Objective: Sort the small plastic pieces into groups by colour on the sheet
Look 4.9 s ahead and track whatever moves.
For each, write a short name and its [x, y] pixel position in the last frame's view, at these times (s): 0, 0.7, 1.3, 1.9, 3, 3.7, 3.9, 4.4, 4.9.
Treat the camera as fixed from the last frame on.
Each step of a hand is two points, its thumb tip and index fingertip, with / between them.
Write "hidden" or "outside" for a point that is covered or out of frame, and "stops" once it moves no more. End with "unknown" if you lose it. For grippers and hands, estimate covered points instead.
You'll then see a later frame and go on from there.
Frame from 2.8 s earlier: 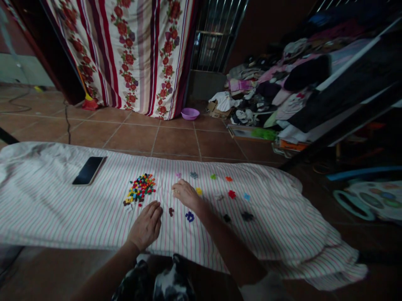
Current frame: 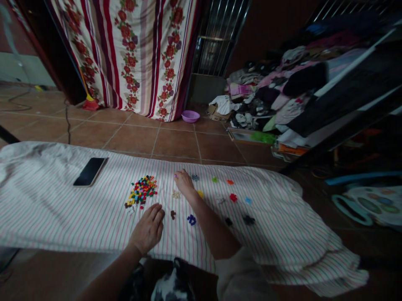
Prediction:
right hand: [176, 177]/[174, 178] [174, 178]/[172, 176] [178, 175]/[176, 172] [192, 180]/[191, 176] [186, 178]/[185, 177] [185, 177]/[185, 176] [194, 172]/[191, 172] [212, 181]/[210, 179] [204, 179]/[201, 178]

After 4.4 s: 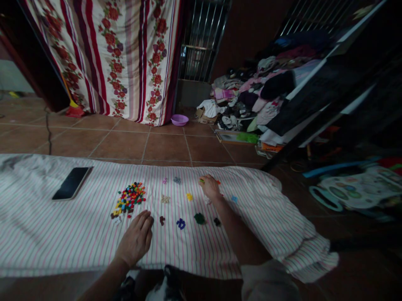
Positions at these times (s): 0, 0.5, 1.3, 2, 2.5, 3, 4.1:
right hand: [201, 182]/[199, 181] [192, 181]/[189, 181] [206, 179]/[205, 174] [212, 181]/[210, 181] [209, 181]/[206, 181] [212, 180]/[207, 180] [234, 199]/[230, 196]

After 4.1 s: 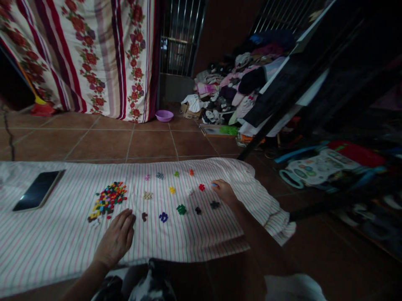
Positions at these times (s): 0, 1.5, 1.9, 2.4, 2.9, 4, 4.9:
light blue plastic pieces: [214, 186] [202, 172] stops
right hand: [214, 187]/[210, 184] [203, 173]/[198, 171] [203, 173]/[198, 172] [203, 174]/[197, 169] [204, 183]/[200, 180] [172, 192]/[168, 187] [167, 195]/[162, 191]

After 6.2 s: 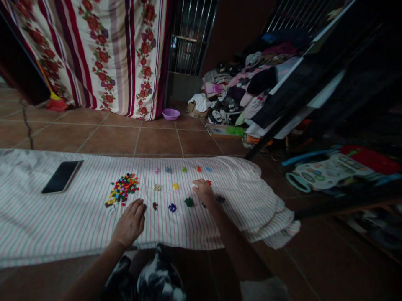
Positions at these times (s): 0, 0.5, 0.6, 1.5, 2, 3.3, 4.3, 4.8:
right hand: [195, 187]/[192, 183] [189, 188]/[185, 184] [189, 188]/[185, 183] [212, 186]/[210, 181] [205, 185]/[201, 183] [202, 186]/[199, 184] [210, 183]/[205, 180] [220, 185]/[214, 181]

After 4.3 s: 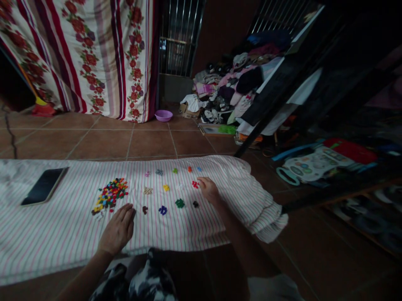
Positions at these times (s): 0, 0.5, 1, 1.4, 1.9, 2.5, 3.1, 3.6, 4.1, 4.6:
right hand: [201, 183]/[196, 180] [210, 184]/[205, 180] [223, 200]/[218, 197] [215, 200]/[216, 194] [219, 203]/[216, 194] [209, 203]/[208, 194] [211, 203]/[207, 198] stops

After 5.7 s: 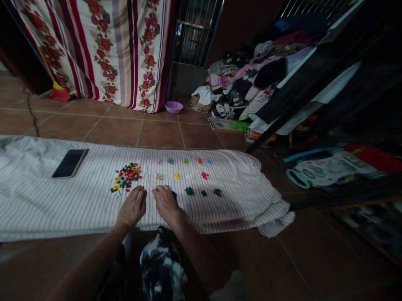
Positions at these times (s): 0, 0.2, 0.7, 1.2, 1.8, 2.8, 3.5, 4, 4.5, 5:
right hand: [155, 197]/[152, 197] [154, 200]/[150, 199] [153, 198]/[151, 197] [152, 197]/[150, 195] [171, 201]/[169, 194] [167, 198]/[165, 196] [168, 198]/[166, 193] [172, 198]/[170, 192] [178, 198]/[176, 190] [187, 195]/[188, 188]

